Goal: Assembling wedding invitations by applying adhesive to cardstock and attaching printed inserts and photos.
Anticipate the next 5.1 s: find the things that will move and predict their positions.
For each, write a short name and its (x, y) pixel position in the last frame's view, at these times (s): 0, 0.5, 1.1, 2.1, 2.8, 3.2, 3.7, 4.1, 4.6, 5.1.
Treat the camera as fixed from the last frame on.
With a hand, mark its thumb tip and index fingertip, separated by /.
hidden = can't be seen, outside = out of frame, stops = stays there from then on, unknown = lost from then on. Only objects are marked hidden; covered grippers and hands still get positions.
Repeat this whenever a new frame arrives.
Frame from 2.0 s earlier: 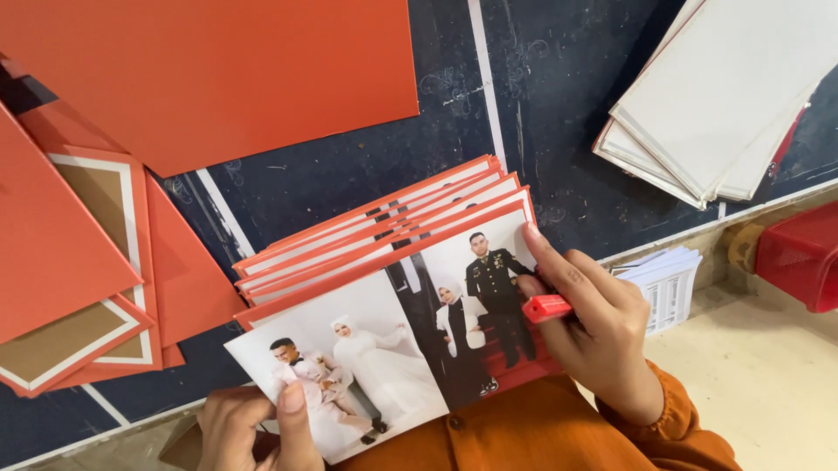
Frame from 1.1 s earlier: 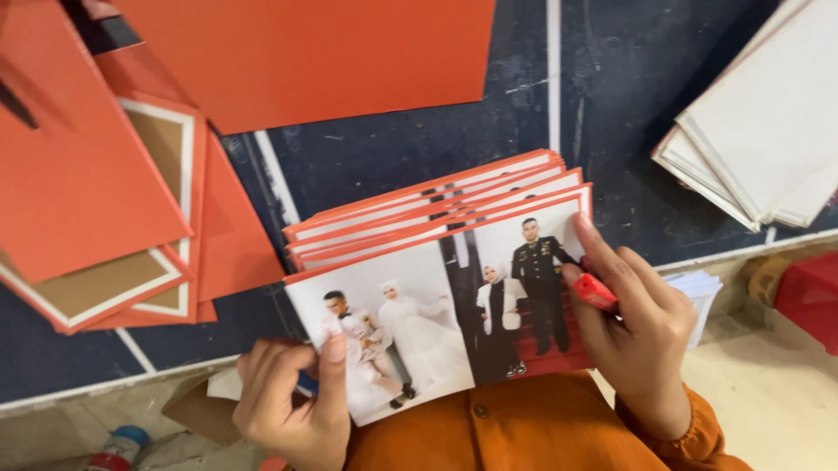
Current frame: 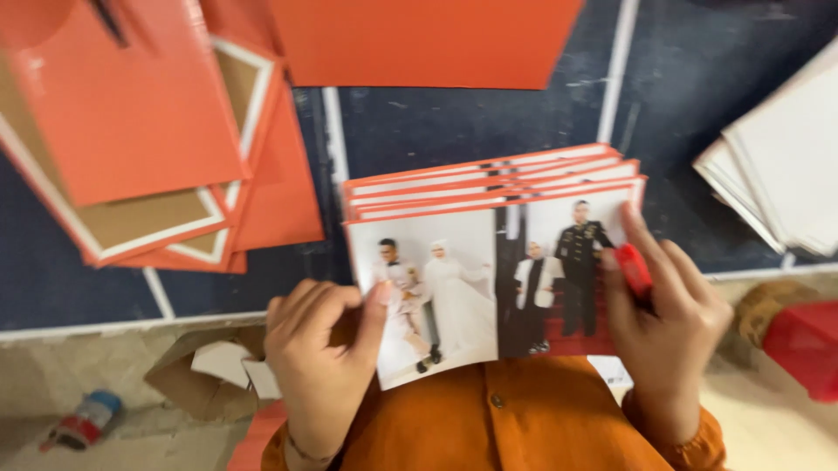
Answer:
red utility knife: (634, 271) (614, 257) (732, 292) (667, 285) (600, 306) (595, 180) (460, 318) (421, 289) (542, 369) (515, 348)
gatefold photo wedding invitation: (498, 285) (485, 277) (486, 276) (481, 268) (499, 270) (483, 274) (493, 272) (492, 288) (486, 287) (480, 296)
left hand: (384, 283)/(360, 319) (390, 284)/(364, 321) (383, 277)/(362, 313) (383, 288)/(352, 319) (396, 304)/(346, 321) (369, 287)/(338, 316) (415, 349)/(365, 356) (404, 409)/(342, 352) (515, 412)/(520, 359) (387, 366)/(340, 373)
right hand: (618, 250)/(632, 211) (628, 254)/(625, 206) (661, 308)/(642, 254) (597, 314)/(651, 312) (608, 297)/(596, 283) (633, 206)/(598, 174) (463, 303)/(407, 297) (416, 286)/(334, 277) (492, 393)/(547, 322) (510, 345)/(557, 318)

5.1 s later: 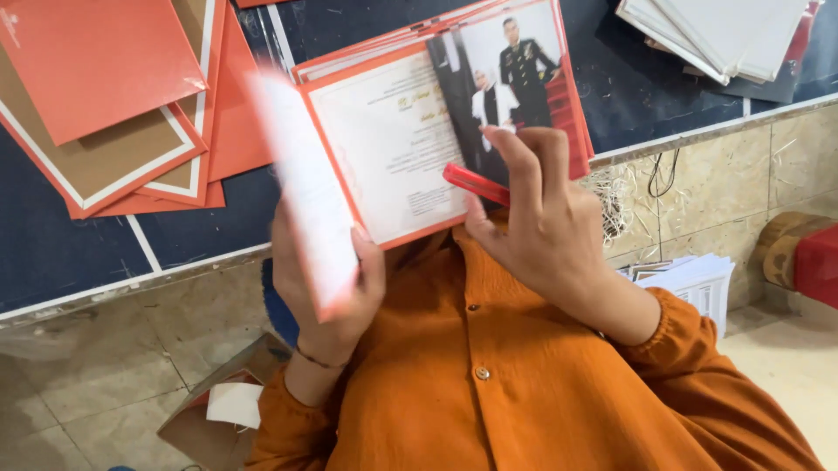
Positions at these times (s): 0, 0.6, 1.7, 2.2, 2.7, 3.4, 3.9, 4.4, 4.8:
red utility knife: (478, 186) (387, 223) outside (449, 88) outside outside (506, 273) (447, 298) (652, 141)
gatefold photo wedding invitation: (432, 137) (443, 115) (478, 134) (455, 139) (456, 116) (456, 116) hidden hidden hidden
red-bordered brown backing board: hidden hidden hidden hidden outside (435, 146) stops
gatefold photo wedding invitation: hidden hidden outside outside outside outside (479, 1) (533, 38) (541, 125)
left hand: (356, 224)/(300, 202) (369, 227)/(356, 227) (391, 238)/(350, 177) outside outside (505, 240)/(475, 133) (461, 169)/(474, 176) (402, 221)/(464, 167) (454, 199)/(444, 177)
right hand: (476, 193)/(504, 130) (434, 240)/(395, 209) (834, 30)/(799, 8) (443, 121)/(464, 82) outside outside (489, 210)/(492, 199) (428, 262)/(444, 254) (550, 228)/(557, 222)

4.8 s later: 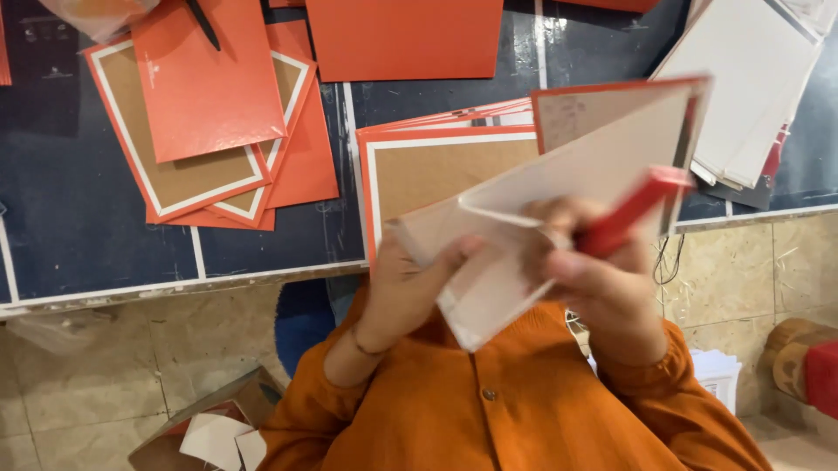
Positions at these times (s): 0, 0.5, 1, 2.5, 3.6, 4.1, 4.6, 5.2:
red utility knife: (628, 216) hidden hidden (742, 213) (584, 196) (582, 191) (591, 186) (596, 187)
gatefold photo wedding invitation: (550, 196) (270, 114) (335, 115) (523, 231) (470, 172) (470, 170) (474, 184) (479, 196)
adhesive tape backing strip: (501, 216) (693, 301) (770, 336) hidden hidden hidden hidden hidden
left hand: (477, 244)/(470, 227) (193, 164)/(154, 133) (307, 217)/(294, 212) (367, 271)/(367, 281) (378, 215)/(367, 247) (379, 208)/(372, 237) (385, 192)/(371, 233) (385, 190)/(367, 233)

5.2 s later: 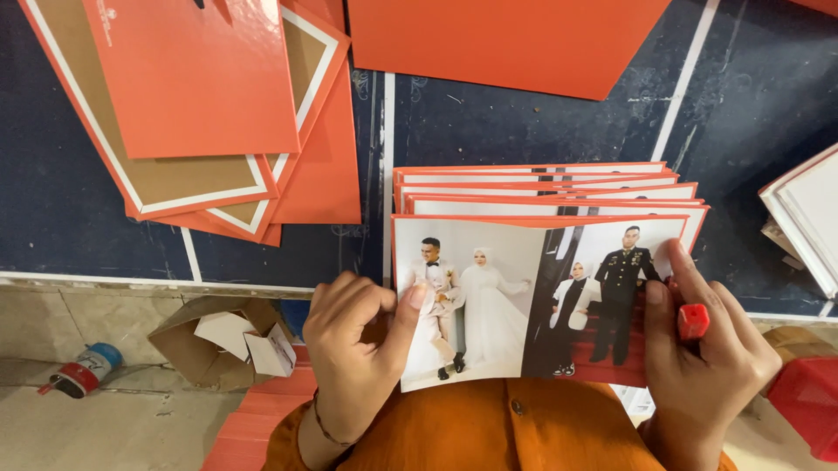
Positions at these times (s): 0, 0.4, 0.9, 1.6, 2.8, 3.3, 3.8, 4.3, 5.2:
red utility knife: (693, 321) (658, 306) (739, 329) (721, 326) (670, 354) (668, 419) (612, 298) (562, 190) (562, 334)
gatefold photo wedding invitation: (540, 304) (522, 292) (503, 273) (492, 247) (526, 253) (526, 280) (529, 233) (493, 233) (525, 233)
left hand: (421, 288)/(390, 334) (426, 282)/(398, 326) (424, 279)/(390, 332) (422, 272)/(383, 327) (500, 377)/(484, 317) outside/(447, 412) (421, 343)/(380, 315) (442, 319)/(439, 337) (421, 337)/(409, 322)
right hand: (661, 275)/(681, 250) (664, 292)/(671, 249) (662, 315)/(666, 312) (636, 330)/(651, 342) (631, 340)/(667, 338) (610, 435)/(717, 387) outside (580, 238)/(571, 185) (593, 371)/(566, 333)

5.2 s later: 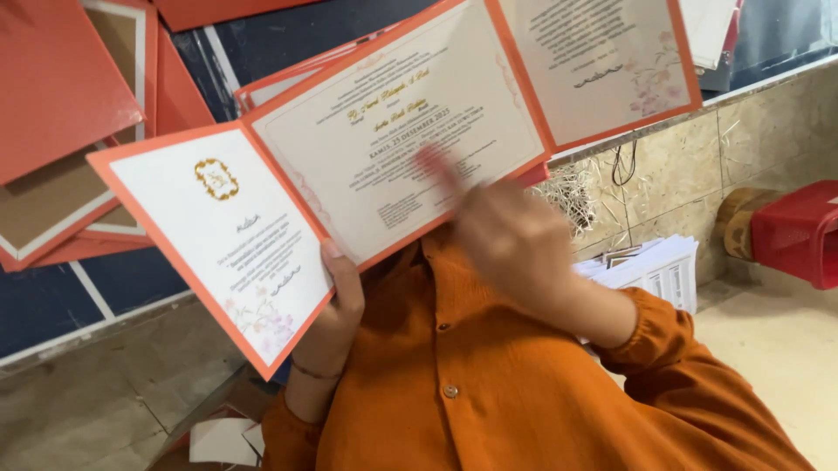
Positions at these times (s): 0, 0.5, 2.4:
red utility knife: (436, 164) (505, 141) outside
gatefold photo wedding invitation: (399, 133) (395, 152) (398, 157)
left hand: (331, 246)/(314, 238) (466, 265)/(402, 164) unknown
right hand: (481, 186)/(437, 159) (517, 166)/(505, 130) outside

